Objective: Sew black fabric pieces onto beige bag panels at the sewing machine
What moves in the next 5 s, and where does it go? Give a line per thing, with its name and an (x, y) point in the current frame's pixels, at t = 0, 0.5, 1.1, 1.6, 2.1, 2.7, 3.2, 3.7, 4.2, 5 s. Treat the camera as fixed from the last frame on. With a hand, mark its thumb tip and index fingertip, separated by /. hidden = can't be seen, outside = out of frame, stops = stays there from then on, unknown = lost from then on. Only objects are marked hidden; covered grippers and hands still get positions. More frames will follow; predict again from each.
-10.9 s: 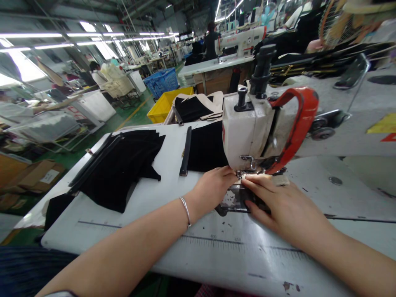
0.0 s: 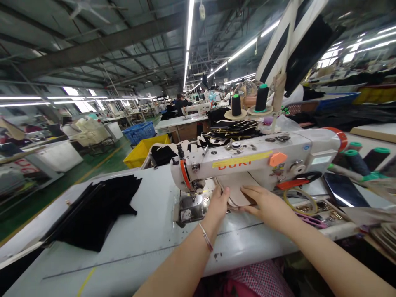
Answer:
beige bag panel: hidden (233, 240) (202, 251) (202, 242) (202, 241) (200, 240) (203, 236) (202, 246) (202, 245) (209, 237)
black fabric piece with zipper: (96, 210) (96, 210) (96, 210) (96, 210) (96, 210) (96, 210) (103, 205) (156, 265) (101, 258) (180, 249)
left hand: (231, 188)/(229, 181) (201, 223)/(195, 205) (195, 230)/(201, 217) (197, 221)/(200, 207) (196, 218)/(199, 207) (188, 218)/(194, 207) (107, 207)/(111, 205) (174, 212)/(170, 209) (117, 199)/(121, 196) (192, 202)/(193, 202)
right hand: (243, 207)/(241, 190) outside/(247, 287) (220, 267)/(220, 237) (217, 248)/(217, 226) (222, 253)/(218, 227) (207, 230)/(203, 221) (203, 227)/(198, 211) (200, 219)/(195, 210) (199, 219)/(194, 208) (198, 221)/(195, 204)

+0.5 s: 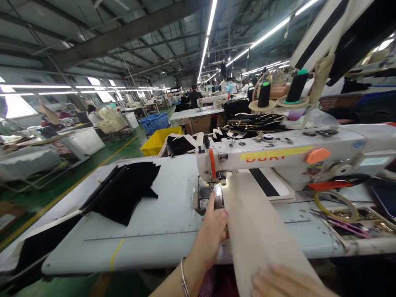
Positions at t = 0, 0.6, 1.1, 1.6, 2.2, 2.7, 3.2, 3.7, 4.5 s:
beige bag panel: (260, 235) (221, 240) (220, 232) (220, 231) (220, 230) (220, 227) (221, 236) (222, 235) (229, 228)
black fabric piece with zipper: (124, 190) (124, 190) (124, 190) (124, 190) (124, 190) (129, 186) (176, 246) (134, 232) (200, 235)
left hand: (225, 214)/(215, 196) (215, 220)/(221, 208) (216, 212)/(219, 199) (214, 209)/(217, 199) (207, 208)/(213, 198) (133, 188)/(135, 187) (192, 200)/(188, 198) (145, 182)/(148, 179) (210, 193)/(210, 193)
right hand: outside/(277, 282) (240, 258)/(239, 230) (236, 240)/(236, 220) (241, 245)/(237, 221) (226, 222)/(222, 213) (221, 218)/(216, 203) (219, 210)/(213, 201) (219, 210)/(213, 198) (217, 211)/(214, 195)

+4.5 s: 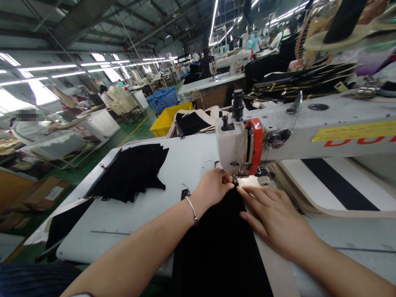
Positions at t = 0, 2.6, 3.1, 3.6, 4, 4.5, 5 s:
beige bag panel: (266, 243) (263, 238) (262, 223) (260, 208) (253, 189) (250, 183) (250, 181)
black fabric piece with zipper: (220, 243) (217, 238) (213, 218) (212, 200) (210, 182) (209, 168) (206, 158)
left hand: (232, 185)/(232, 186) (243, 225)/(247, 205) outside/(251, 283) (240, 262)/(250, 257) (236, 232)/(244, 228) (230, 205)/(238, 202) (228, 190)/(235, 187)

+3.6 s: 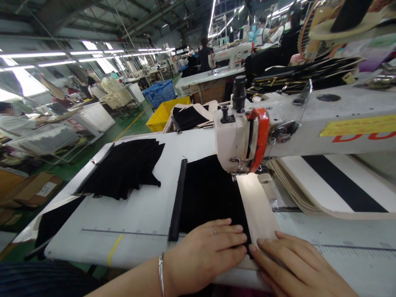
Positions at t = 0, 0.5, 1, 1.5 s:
beige bag panel: (259, 206) (251, 187) (248, 181) (248, 178)
black fabric piece with zipper: (209, 198) (207, 179) (206, 165) (203, 154)
left hand: (238, 262)/(248, 257) (233, 230)/(242, 227) (228, 202)/(236, 199) (225, 187)/(233, 184)

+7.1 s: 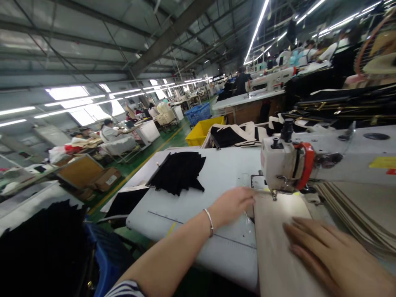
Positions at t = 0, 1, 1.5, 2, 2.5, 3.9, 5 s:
beige bag panel: (288, 252) (298, 269) (299, 275) (299, 274) (299, 276) (316, 278) (321, 279)
black fabric piece with zipper: (178, 172) (200, 206) (220, 261) (214, 269) hidden (260, 257) (255, 249)
left hand: (247, 199)/(251, 192) (209, 193)/(217, 185) (237, 202)/(227, 202) (227, 224)/(224, 227) unknown

